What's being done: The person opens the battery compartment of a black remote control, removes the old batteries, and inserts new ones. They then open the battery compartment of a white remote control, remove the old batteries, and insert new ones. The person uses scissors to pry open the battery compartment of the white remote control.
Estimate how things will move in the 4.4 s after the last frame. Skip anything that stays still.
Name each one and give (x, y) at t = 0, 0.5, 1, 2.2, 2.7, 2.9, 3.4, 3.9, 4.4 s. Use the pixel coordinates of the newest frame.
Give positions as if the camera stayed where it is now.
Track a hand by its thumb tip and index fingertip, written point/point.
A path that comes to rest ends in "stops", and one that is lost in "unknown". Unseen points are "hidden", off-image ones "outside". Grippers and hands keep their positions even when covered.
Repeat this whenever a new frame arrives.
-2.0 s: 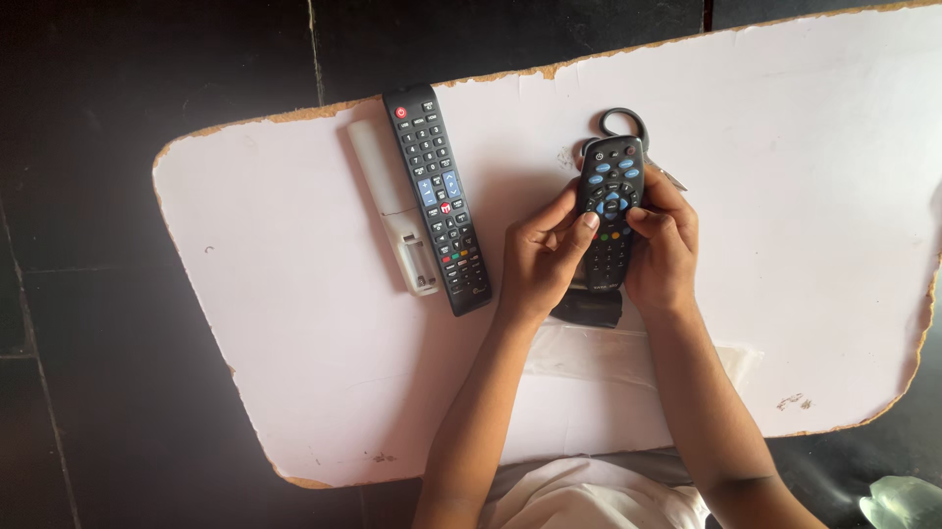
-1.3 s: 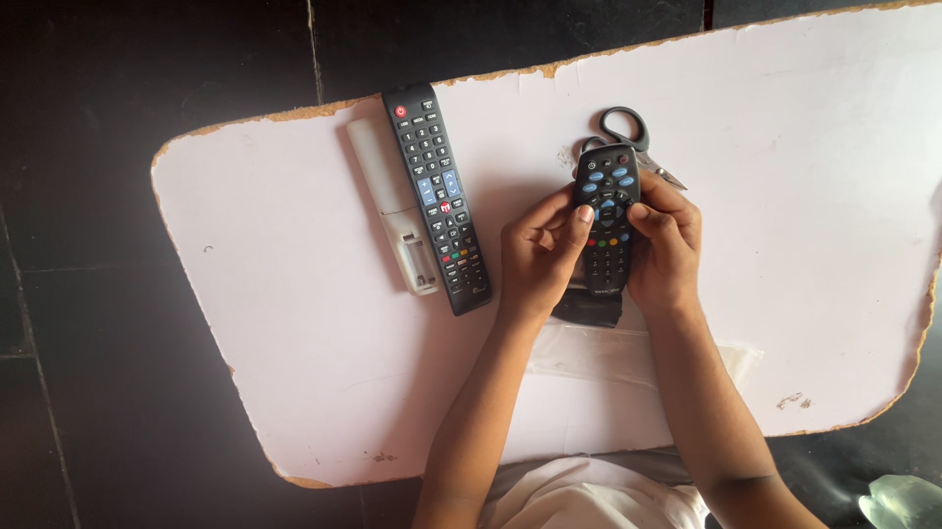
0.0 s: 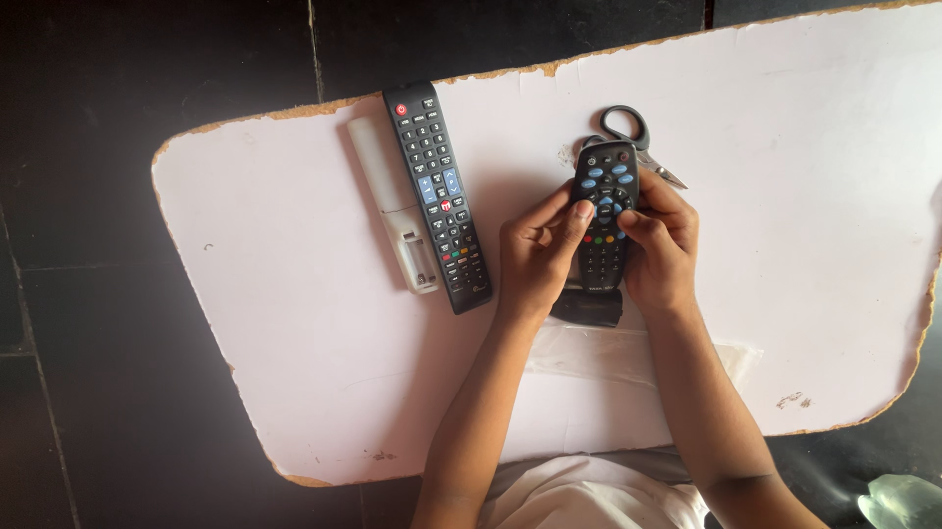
right hand: (626, 220)/(613, 164) (630, 196)/(618, 158) (622, 213)/(613, 160) (629, 196)/(617, 154) stops

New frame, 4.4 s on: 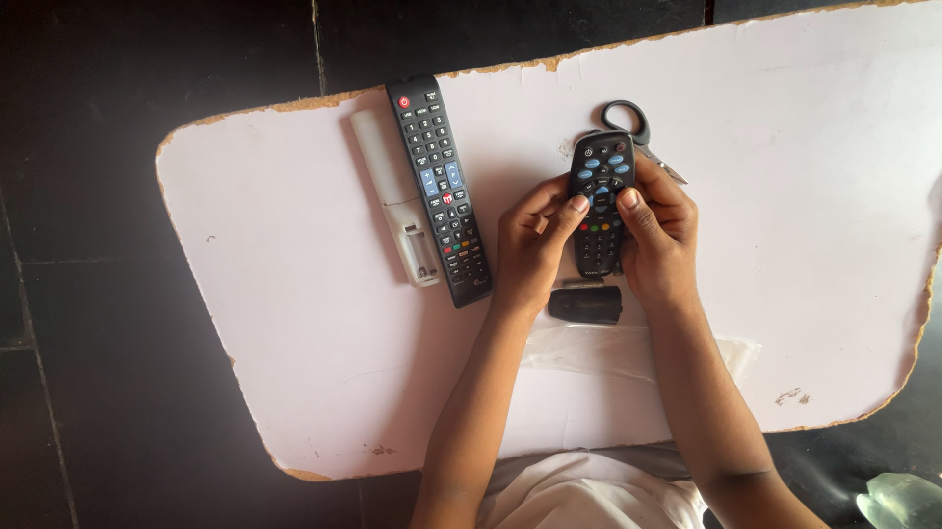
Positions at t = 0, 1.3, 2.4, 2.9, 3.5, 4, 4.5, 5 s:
black remote with blue oval buttons: (601, 203) (600, 204) (605, 210) (600, 213) (601, 217) stops
right hand: (625, 193)/(615, 153) (624, 199)/(617, 151) (638, 208)/(617, 160) (628, 211)/(612, 165) (625, 200)/(605, 176) (632, 212)/(601, 177) (631, 206)/(601, 167) (634, 221)/(598, 170)

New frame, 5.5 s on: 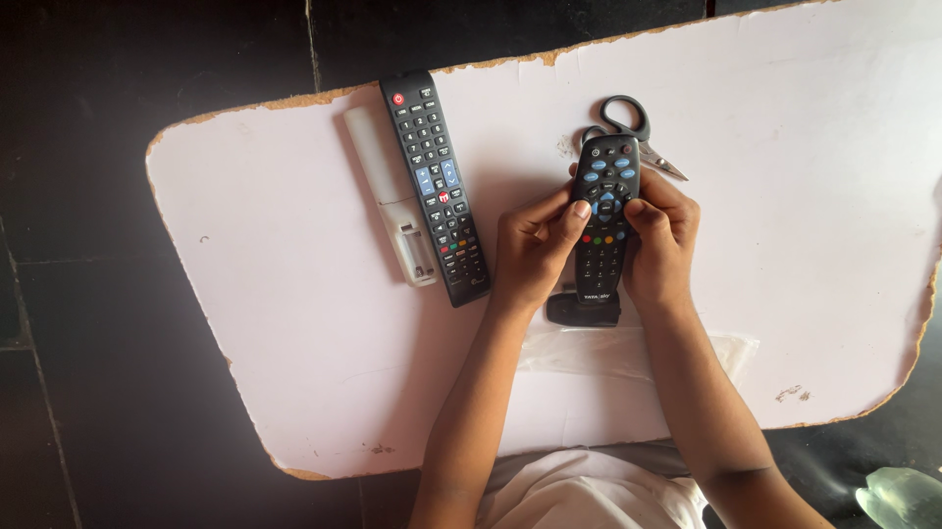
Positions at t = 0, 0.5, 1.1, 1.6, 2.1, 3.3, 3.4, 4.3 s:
right hand: (631, 213)/(597, 169) (624, 190)/(599, 175) (623, 201)/(598, 173) (629, 192)/(601, 168) (626, 191)/(604, 170) (632, 204)/(604, 173) (632, 211)/(600, 174) (628, 227)/(608, 174)

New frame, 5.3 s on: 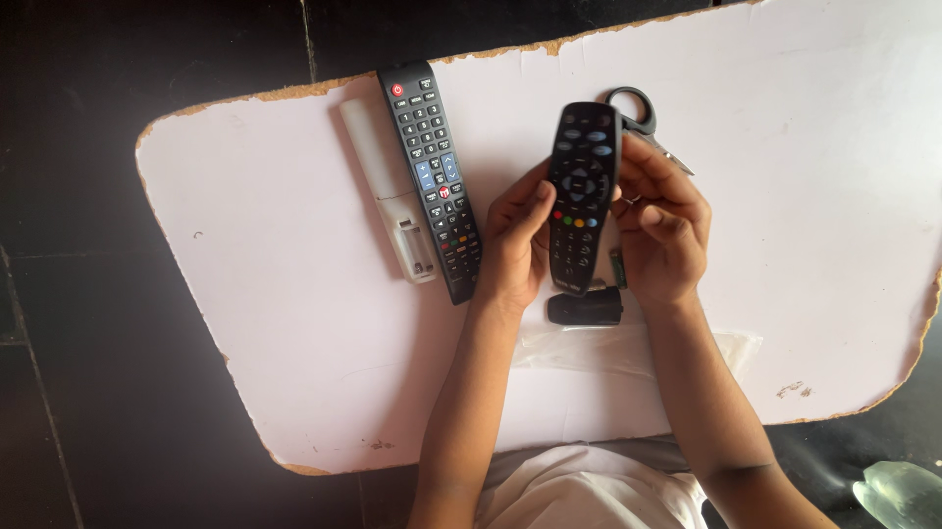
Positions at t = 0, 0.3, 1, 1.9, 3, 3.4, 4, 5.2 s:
black remote with blue oval buttons: (581, 195) (553, 214) (550, 210) (549, 210) (558, 218) (553, 218) (556, 218) (560, 194)
clear plastic wrapper: (602, 350) (602, 350) (602, 350) (602, 350) (625, 336) (644, 348) (607, 410) (607, 410)
left hand: (549, 184)/(574, 150) (516, 182)/(575, 143) (509, 173)/(573, 135) (545, 225)/(555, 149) (547, 231)/(556, 162) (546, 230)/(551, 162) (548, 232)/(556, 164) (567, 210)/(562, 139)
right hand: (650, 215)/(626, 141) (660, 201)/(635, 139) (639, 203)/(622, 163) (635, 198)/(620, 158) (875, 177)/(862, 161) (723, 211)/(705, 215) (599, 359)/(594, 349) (617, 271)/(630, 270)

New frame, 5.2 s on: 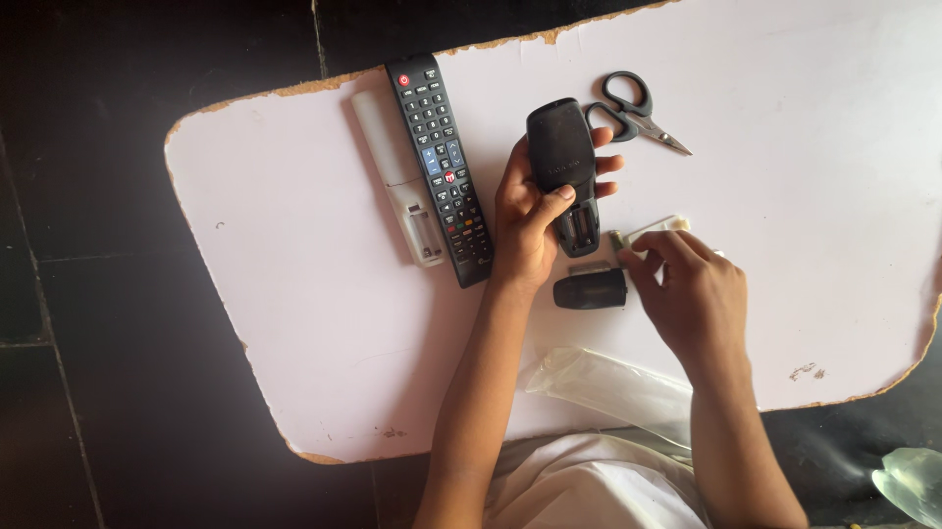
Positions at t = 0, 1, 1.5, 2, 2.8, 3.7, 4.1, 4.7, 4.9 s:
black remote with blue oval buttons: (565, 175) (544, 166) (551, 166) (552, 165) (553, 165) (554, 167) (557, 166) (571, 163) (578, 163)
green battery: (618, 247) (653, 192) (638, 196) (635, 195) (620, 201) (609, 206) (619, 195) (627, 207) (627, 218)
left hand: (573, 190)/(566, 121) (543, 165)/(536, 113) (550, 166)/(544, 115) (553, 166)/(548, 113) (556, 166)/(551, 114) (558, 168)/(555, 116) (577, 184)/(560, 119) (584, 171)/(578, 124) (597, 177)/(567, 126)
right hand: (625, 252)/(637, 252) (657, 196)/(669, 185) (646, 203)/(651, 197) (646, 204)/(668, 182) (624, 209)/(653, 192) (620, 217)/(621, 213) (610, 220)/(625, 206) (643, 216)/(640, 203) (651, 225)/(640, 215)

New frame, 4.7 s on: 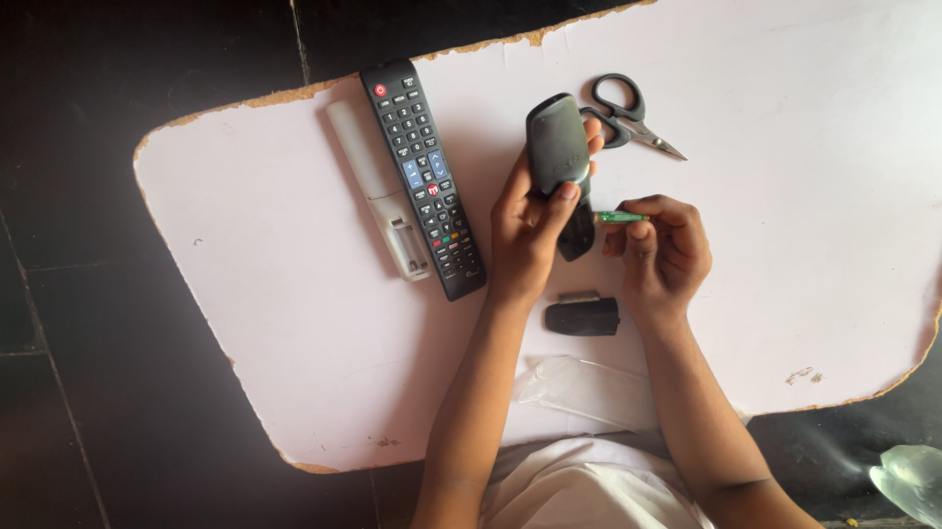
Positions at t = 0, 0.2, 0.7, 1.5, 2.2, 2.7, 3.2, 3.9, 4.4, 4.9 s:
black remote with blue oval buttons: (562, 173) (571, 171) (584, 175) stops
black battery cover: (583, 316) (583, 316) (583, 316) (583, 316) (589, 329) (584, 316) (602, 215) (588, 199) (591, 195) (618, 182)
green battery: (621, 217) (621, 229) (650, 238) (608, 198) (555, 185) (542, 203) hidden hidden hidden hidden
grey battery: (578, 295) (578, 295) (578, 295) (578, 295) (578, 295) (578, 295) (578, 295) (547, 354) (540, 322) hidden
black-handled scissors: (627, 122) (627, 122) (636, 137) (646, 140) stops
left hand: (577, 181)/(570, 130) (591, 184)/(559, 131) (596, 183)/(551, 143) (595, 200)/(591, 187) (536, 185)/(548, 159) (531, 185)/(556, 171) (543, 209)/(562, 218) (552, 369)/(533, 365) (551, 337)/(536, 328) (515, 140)/(539, 170)
right hand: (639, 225)/(636, 210) (647, 235)/(636, 222) (681, 247)/(661, 234) (607, 228)/(636, 197) (614, 358)/(614, 303) (610, 332)/(612, 286) (632, 235)/(622, 208) (614, 221)/(610, 192) (616, 220)/(614, 191) (633, 203)/(649, 176)

